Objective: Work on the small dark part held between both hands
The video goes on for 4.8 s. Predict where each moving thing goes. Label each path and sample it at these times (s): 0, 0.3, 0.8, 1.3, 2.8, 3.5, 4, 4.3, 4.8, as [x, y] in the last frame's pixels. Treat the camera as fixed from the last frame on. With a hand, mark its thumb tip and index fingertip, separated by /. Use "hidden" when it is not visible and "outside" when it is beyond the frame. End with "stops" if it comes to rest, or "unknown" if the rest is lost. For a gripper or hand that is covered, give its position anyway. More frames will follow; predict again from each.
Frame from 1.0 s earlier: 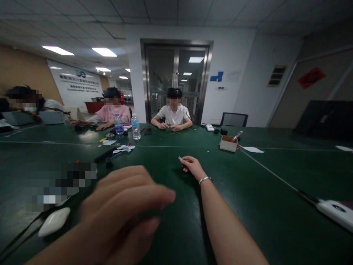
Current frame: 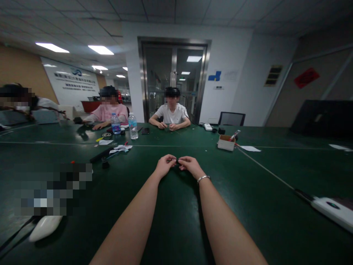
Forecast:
left hand: [177, 161]/[176, 159] [177, 162]/[176, 158] [177, 163]/[176, 159] [178, 160]/[177, 161] [173, 153]/[173, 164] [177, 157]/[175, 162] stops

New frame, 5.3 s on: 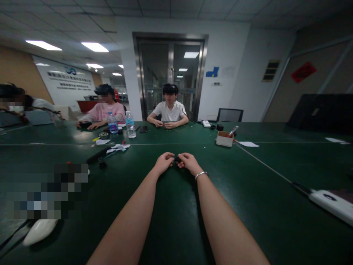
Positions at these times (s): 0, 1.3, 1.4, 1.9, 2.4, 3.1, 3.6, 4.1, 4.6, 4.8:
right hand: [177, 155]/[178, 157] [177, 156]/[180, 150] [178, 155]/[179, 152] [177, 157]/[179, 149] [179, 158]/[177, 155] stops

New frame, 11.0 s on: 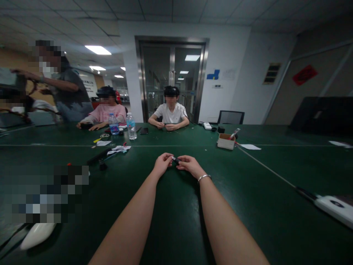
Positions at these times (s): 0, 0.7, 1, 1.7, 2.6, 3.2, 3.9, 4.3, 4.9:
left hand: [174, 157]/[174, 156] [176, 158]/[173, 158] [177, 160]/[176, 159] [172, 158]/[173, 155] [171, 158]/[172, 160] [171, 157]/[170, 164] [174, 159]/[171, 163] [173, 156]/[171, 164] [173, 158]/[173, 160]

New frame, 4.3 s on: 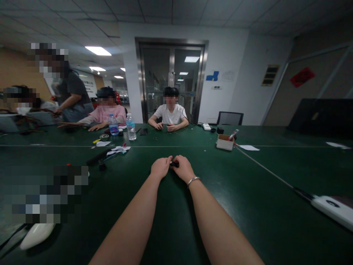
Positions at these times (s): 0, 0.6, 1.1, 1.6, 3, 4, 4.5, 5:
small black plastic part: [175, 163] [176, 163] [187, 161] hidden [242, 166] [246, 167] stops
small black plastic part: [103, 166] [103, 166] [103, 166] [103, 166] [103, 165] [178, 163] [174, 160] [174, 160]
left hand: [172, 157]/[170, 165] [172, 159]/[172, 161] [168, 155]/[168, 160] [172, 158]/[171, 161] [105, 162]/[101, 161] [183, 165]/[181, 165] [174, 159]/[174, 159] [174, 160]/[174, 157]
right hand: [173, 168]/[174, 164] [173, 167]/[176, 164] [185, 164]/[188, 161] [235, 157]/[248, 153] [241, 161]/[243, 160] [234, 146]/[239, 140] [172, 164]/[174, 162] [175, 160]/[176, 157]

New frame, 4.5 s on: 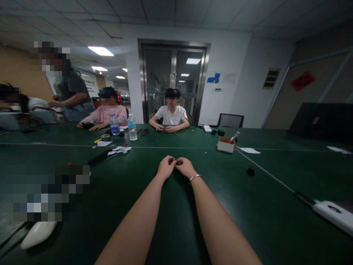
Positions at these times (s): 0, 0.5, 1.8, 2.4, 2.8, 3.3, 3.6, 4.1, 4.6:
left hand: [175, 161]/[175, 160] [175, 161]/[175, 159] [172, 156]/[171, 167] [174, 159]/[172, 161] [172, 158]/[172, 159] stops
right hand: [173, 166]/[175, 164] [176, 162]/[177, 159] [178, 160]/[178, 159] stops

